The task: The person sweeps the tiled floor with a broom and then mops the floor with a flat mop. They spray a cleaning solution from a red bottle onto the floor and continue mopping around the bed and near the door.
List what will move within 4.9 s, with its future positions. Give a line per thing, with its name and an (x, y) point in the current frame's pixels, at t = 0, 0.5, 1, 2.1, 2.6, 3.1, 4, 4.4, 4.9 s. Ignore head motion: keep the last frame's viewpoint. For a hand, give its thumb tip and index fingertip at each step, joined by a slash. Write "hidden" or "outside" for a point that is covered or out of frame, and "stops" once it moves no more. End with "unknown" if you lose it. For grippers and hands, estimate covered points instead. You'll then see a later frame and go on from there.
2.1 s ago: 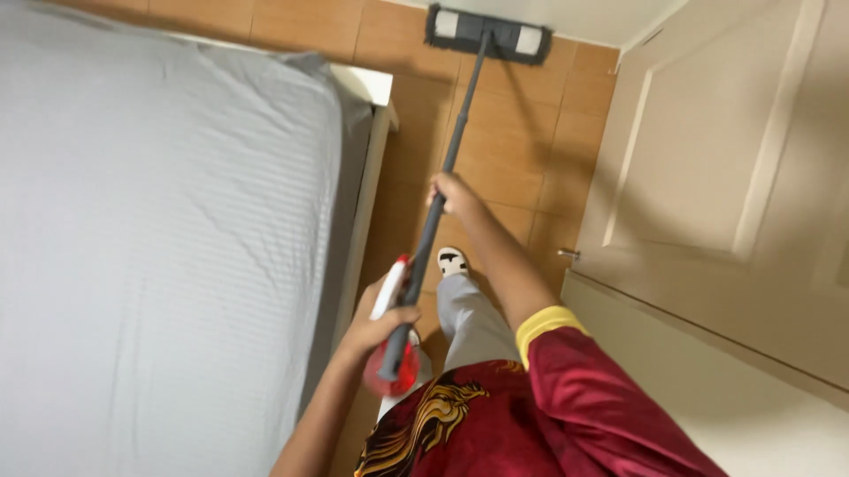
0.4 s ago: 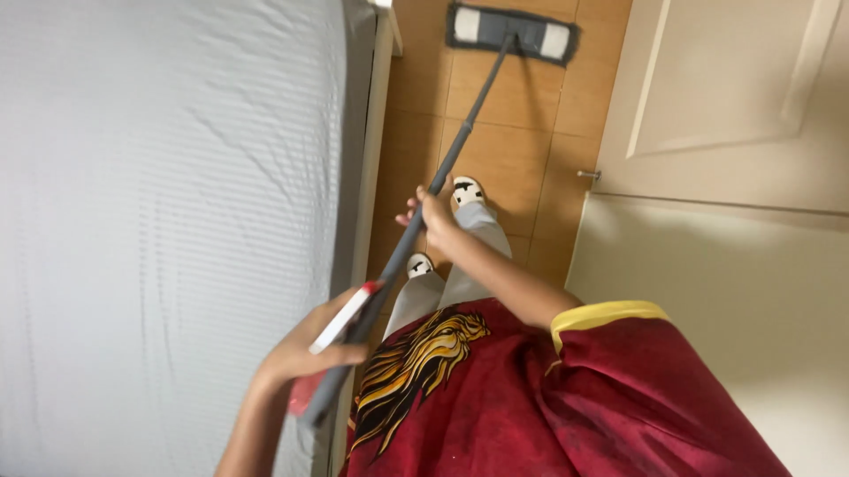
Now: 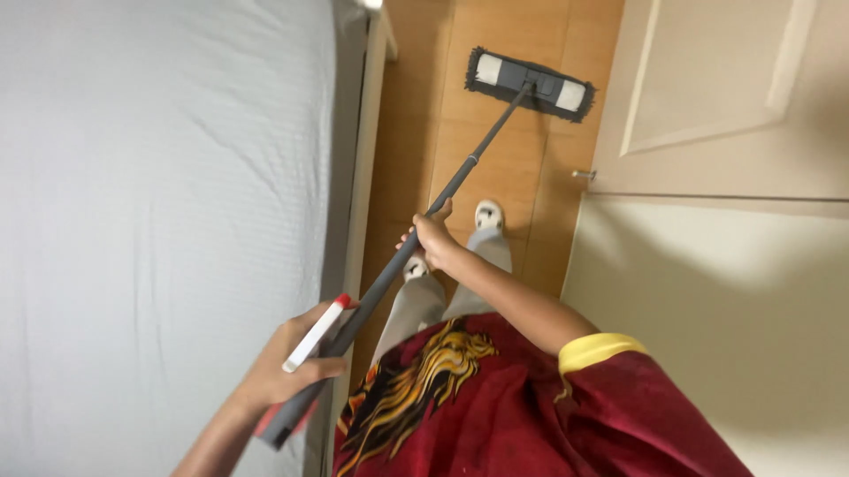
grey flat mop: (456, 182) (551, 83) (483, 197) (507, 245) (470, 442) outside outside outside outside
red spray bottle with white nozzle: (300, 382) (500, 246) (337, 371) (447, 389) outside outside outside outside outside
left hand: (342, 370)/(357, 311) (549, 213)/(539, 169) (384, 376)/(401, 308) (478, 359)/(457, 319) outside outside outside outside outside
right hand: (416, 216)/(451, 202) (532, 113)/(548, 88) (439, 224)/(429, 236) (489, 286)/(478, 263) (410, 433)/(425, 439) outside outside outside outside

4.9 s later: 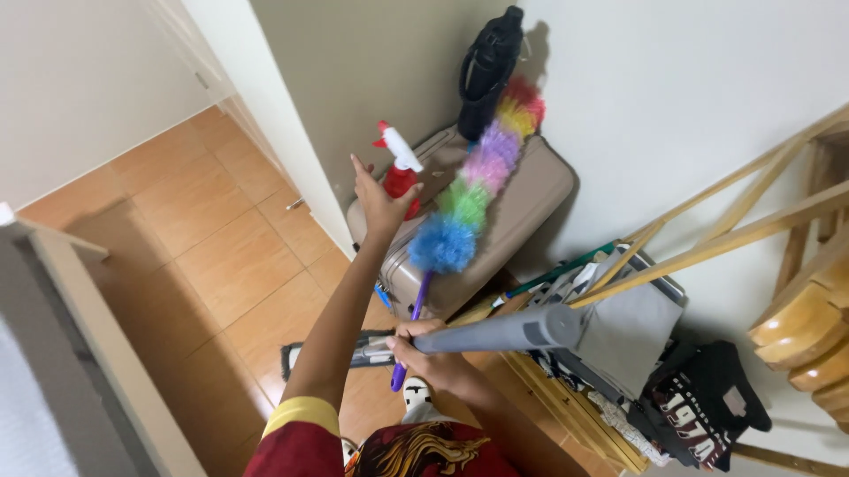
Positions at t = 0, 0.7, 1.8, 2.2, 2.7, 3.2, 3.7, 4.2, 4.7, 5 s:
grey flat mop: (405, 344) (253, 474) outside (292, 387) (272, 316) (263, 475) outside (250, 413) (198, 329) (164, 312)
red spray bottle with white nozzle: (401, 175) (401, 195) stops
left hand: (420, 186)/(352, 157) outside outside outside (309, 400)/(284, 382) outside outside outside (277, 423)/(230, 395) (220, 406)/(184, 381)
right hand: (389, 339)/(402, 357) (275, 437)/(289, 425) outside (314, 413)/(323, 376) (290, 367)/(301, 333) outside outside (291, 452)/(279, 444) (236, 382)/(228, 374) (205, 366)/(186, 363)

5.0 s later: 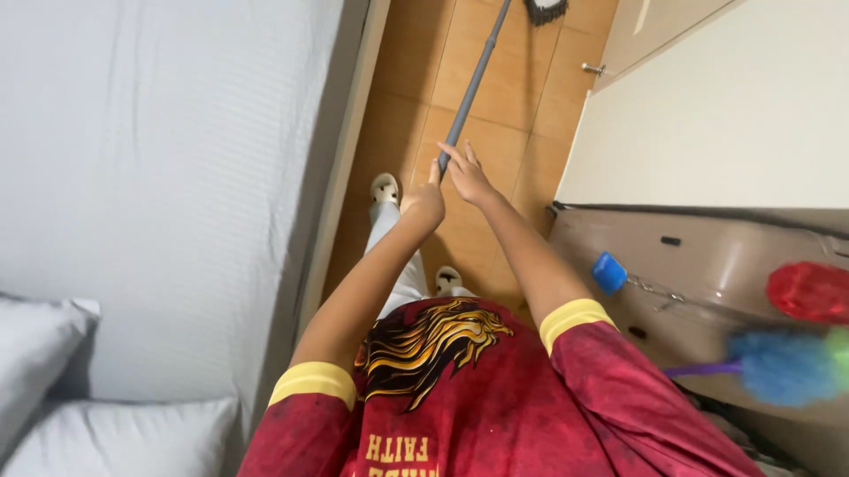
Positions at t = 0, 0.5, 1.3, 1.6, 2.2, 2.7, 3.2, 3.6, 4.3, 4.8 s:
grey flat mop: (474, 87) outside outside outside outside outside outside outside outside outside
left hand: (432, 203)/(429, 155) outside outside outside outside outside outside outside outside outside
right hand: (449, 161)/(440, 141) outside outside outside (433, 15)/(446, 18) (435, 22)/(439, 20) (433, 26)/(435, 22) (476, 35)/(487, 33) outside outside

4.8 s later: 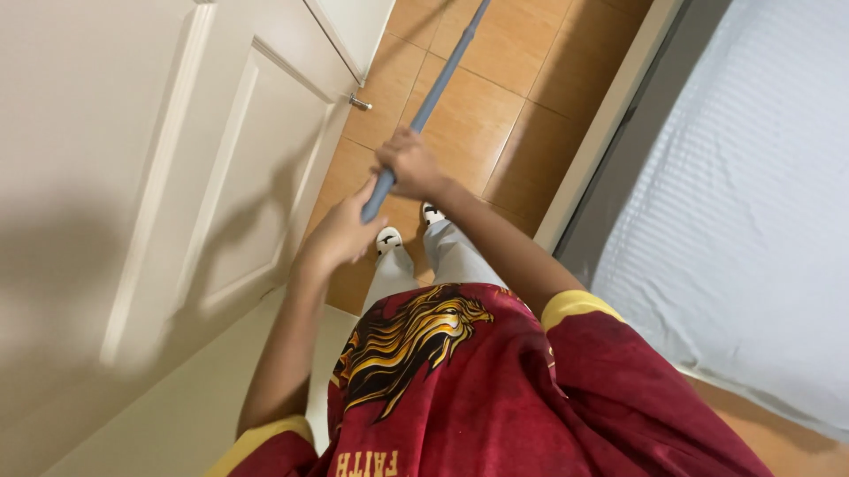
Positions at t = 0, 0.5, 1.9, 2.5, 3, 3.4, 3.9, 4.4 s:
grey flat mop: (444, 80) (421, 165) (460, 164) (558, 65) (601, 8) (564, 93) (475, 209) (523, 92)
left hand: (384, 221)/(372, 172) (297, 356)/(297, 273) (366, 296)/(376, 215) (543, 171)/(560, 136) (594, 116)/(597, 101) (551, 225)/(545, 226) (343, 457)/(302, 444) (493, 233)/(475, 238)
right hand: (376, 171)/(385, 167) (292, 267)/(315, 266) (356, 244)/(355, 217) (446, 156)/(445, 141) (536, 90)/(533, 73) (455, 128)/(479, 145) (334, 238)/(367, 261) (461, 133)/(477, 151)

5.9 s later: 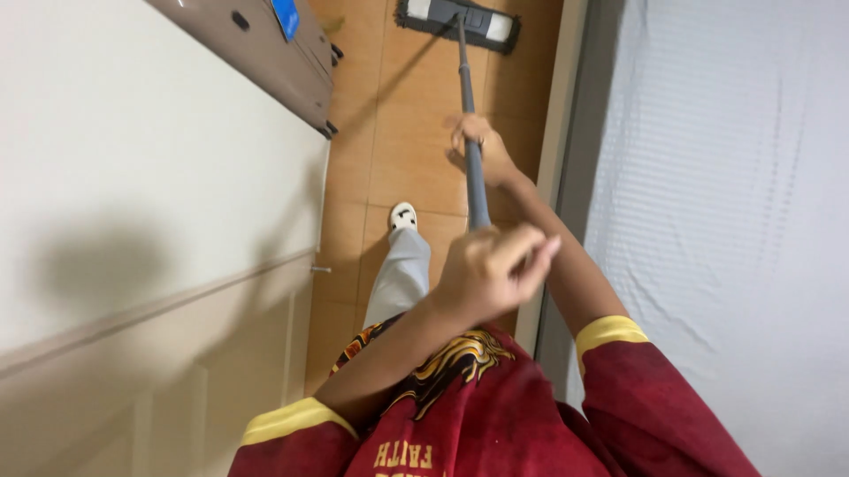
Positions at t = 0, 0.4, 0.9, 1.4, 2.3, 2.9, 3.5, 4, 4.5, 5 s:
grey flat mop: (468, 101) outside outside outside outside (394, 45) outside outside outside outside
left hand: (557, 241)/(537, 253) outside/(460, 5) outside outside outside (343, 391)/(333, 418) (251, 130)/(232, 191) outside outside outside
right hand: (448, 157)/(461, 149) (435, 86)/(452, 39) (403, 11)/outside outside outside (331, 144)/(381, 145) (309, 42)/(360, 51) outside outside outside

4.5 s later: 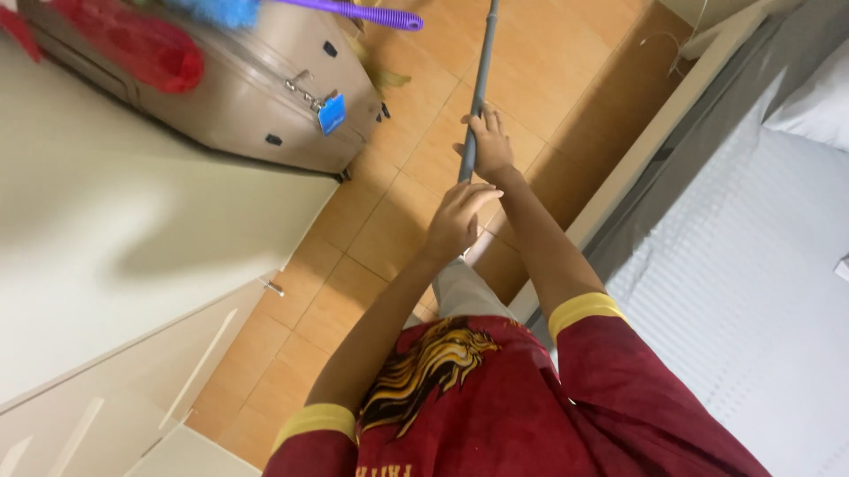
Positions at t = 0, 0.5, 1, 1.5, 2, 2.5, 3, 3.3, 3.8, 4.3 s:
grey flat mop: (482, 80) (425, 182) (437, 94) (498, 38) (637, 58) outside outside outside outside outside
left hand: (469, 214)/(494, 192) (468, 385)/(487, 392) (459, 250)/(470, 252) (555, 180)/(573, 185) (755, 285)/(789, 315) (684, 161)/(703, 167) (763, 156)/(775, 149) outside outside outside
right hand: (455, 149)/(464, 123) (412, 216)/(422, 218) (424, 145)/(429, 148) (470, 94)/(482, 97) (577, 123)/(592, 145) (590, 49)/(587, 56) (621, 61)/(624, 61) (689, 43)/(692, 48) outside outside

